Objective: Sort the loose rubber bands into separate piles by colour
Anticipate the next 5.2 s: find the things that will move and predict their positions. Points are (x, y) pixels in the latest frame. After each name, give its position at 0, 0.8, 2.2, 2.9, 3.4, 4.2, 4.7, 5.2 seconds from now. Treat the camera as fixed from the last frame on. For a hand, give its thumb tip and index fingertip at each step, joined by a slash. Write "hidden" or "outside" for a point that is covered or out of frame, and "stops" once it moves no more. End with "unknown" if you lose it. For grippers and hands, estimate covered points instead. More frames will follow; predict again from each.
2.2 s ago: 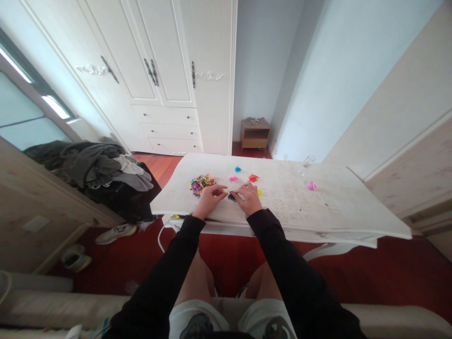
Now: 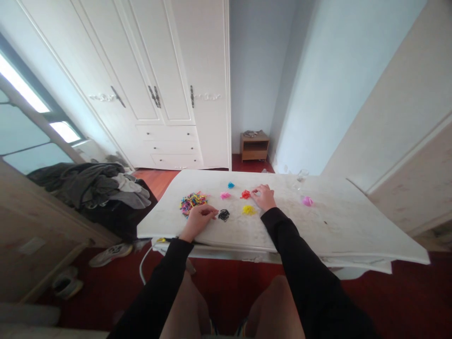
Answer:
left hand: (218, 212)/(217, 213) (219, 215)/(218, 215) (216, 216)/(216, 217) (216, 218)/(217, 218) (208, 209)/(209, 211) (184, 203)/(185, 203) (181, 202)/(181, 198) (180, 203)/(180, 201)
right hand: (251, 192)/(252, 195) (222, 216)/(222, 211) (248, 204)/(248, 205) (256, 209)/(257, 212) stops

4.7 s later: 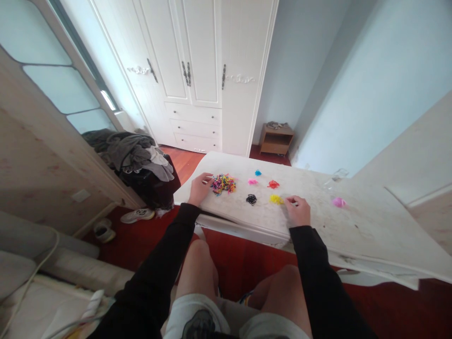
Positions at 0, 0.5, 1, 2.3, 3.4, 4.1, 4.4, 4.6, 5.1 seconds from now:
left hand: (213, 180)/(213, 177) (213, 181)/(213, 179) (212, 179)/(212, 180) (211, 177)/(209, 179) (212, 177)/(209, 179) (231, 178)/(228, 180) (261, 167)/(256, 171) (263, 161)/(259, 164) (263, 165)/(259, 167)
right hand: (286, 199)/(286, 202) (286, 199)/(285, 202) (286, 199)/(285, 202) (286, 200)/(285, 203) (286, 200)/(286, 203) (287, 197)/(286, 200) (267, 180)/(268, 178) (261, 170)/(261, 169) (263, 171)/(259, 172)

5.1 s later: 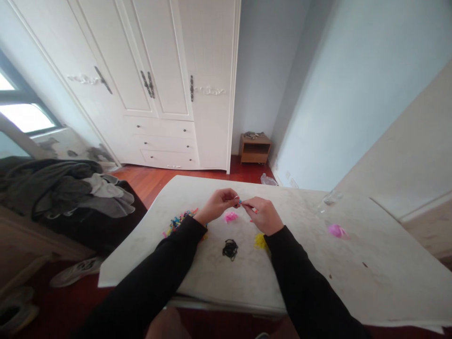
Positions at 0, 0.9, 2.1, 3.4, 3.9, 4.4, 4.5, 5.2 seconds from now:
left hand: (242, 200)/(237, 201) (240, 204)/(240, 204) (230, 202)/(230, 205) (240, 214)/(241, 213) (238, 209)/(240, 203) (238, 205)/(239, 204) (238, 205)/(238, 206) (235, 202)/(235, 206)
right hand: (243, 206)/(238, 207) (246, 203)/(243, 204) (255, 197)/(251, 197) (238, 211)/(235, 212) (241, 207)/(241, 211) (245, 205)/(244, 208) (245, 205)/(244, 209) (255, 197)/(255, 202)

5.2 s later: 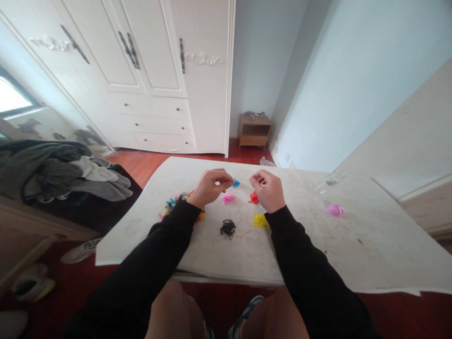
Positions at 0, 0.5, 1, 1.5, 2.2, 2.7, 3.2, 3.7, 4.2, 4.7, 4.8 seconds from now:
black rubber band: hidden hidden hidden hidden (236, 184) (236, 186) (229, 182) (230, 212) hidden hidden hidden
left hand: (233, 182)/(233, 186) (227, 192)/(231, 196) (225, 191)/(230, 196) (225, 195)/(228, 198) (236, 184)/(233, 183) (238, 187)/(235, 185) (227, 174)/(222, 176) (224, 169)/(220, 171) (221, 166)/(221, 171) (178, 187)/(175, 188) (170, 202)/(169, 203)
right hand: (254, 177)/(254, 182) (253, 180)/(254, 185) (252, 181)/(253, 185) (252, 181)/(253, 186) (242, 189)/(242, 191) (237, 189)/(236, 192) (239, 194)/(240, 198) (235, 212)/(235, 215) (233, 215)/(232, 214) (234, 209)/(234, 209) (234, 209)/(233, 209)

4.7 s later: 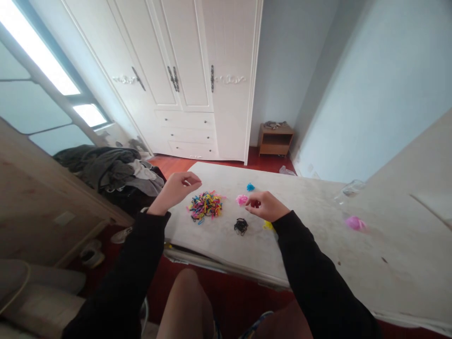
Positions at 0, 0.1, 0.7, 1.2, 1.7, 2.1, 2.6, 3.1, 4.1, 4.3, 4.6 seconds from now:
left hand: (203, 184)/(201, 185) (196, 196)/(195, 197) (203, 203)/(205, 203) (200, 203)/(202, 199) (201, 203)/(202, 198) (200, 202)/(201, 200) (202, 204)/(202, 202) (204, 204)/(205, 203) (201, 200)/(204, 200) stops

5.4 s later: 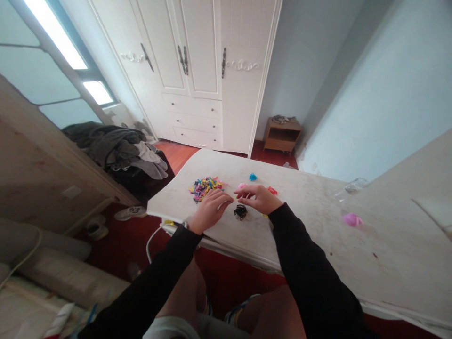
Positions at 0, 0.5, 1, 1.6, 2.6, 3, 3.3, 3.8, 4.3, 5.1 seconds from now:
yellow rubber band: (234, 200) (235, 197) (236, 197) (266, 198) hidden hidden hidden hidden hidden hidden
pink rubber band: hidden hidden hidden hidden (235, 207) (236, 209) (236, 206) (236, 202) (238, 206) (243, 187)
left hand: (231, 202)/(234, 203) (230, 198)/(231, 198) (231, 200)/(234, 200) (232, 200)/(232, 201) (234, 209)/(236, 210) (234, 210)/(236, 212) (235, 208)/(237, 210) (235, 206)/(240, 202) (235, 207)/(237, 209) (241, 187)/(243, 186)
right hand: (238, 200)/(233, 197) (238, 199)/(239, 201) (238, 199)/(239, 201) (268, 198)/(267, 200) (240, 212)/(241, 208) (241, 209)/(240, 210) (255, 201)/(253, 205) (249, 204)/(248, 208) (243, 207)/(244, 209) (252, 204)/(250, 206)

